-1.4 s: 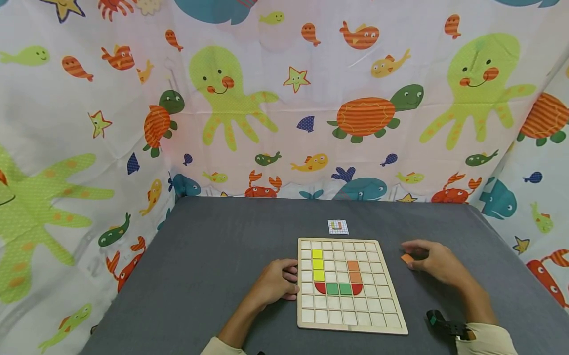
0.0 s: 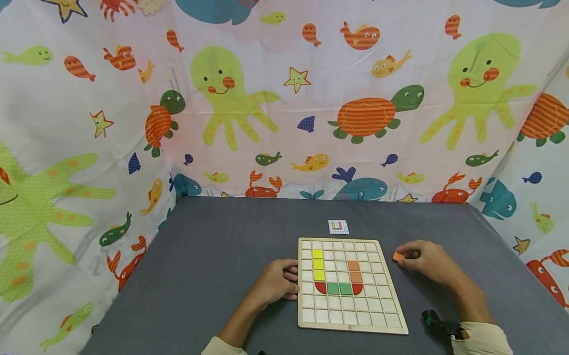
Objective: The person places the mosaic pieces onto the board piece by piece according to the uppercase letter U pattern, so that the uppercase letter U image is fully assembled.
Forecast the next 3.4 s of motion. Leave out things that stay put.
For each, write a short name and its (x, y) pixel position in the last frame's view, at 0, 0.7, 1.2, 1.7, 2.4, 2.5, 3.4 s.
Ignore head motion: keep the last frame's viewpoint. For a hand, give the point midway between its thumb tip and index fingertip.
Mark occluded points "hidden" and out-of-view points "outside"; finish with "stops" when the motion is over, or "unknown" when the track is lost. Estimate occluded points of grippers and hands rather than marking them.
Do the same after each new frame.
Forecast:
orange square mosaic tile: (398, 257) (382, 254) (371, 255) (362, 255) (353, 256) stops
right hand: (396, 256) (379, 255) (370, 255) (360, 255) (352, 254) stops

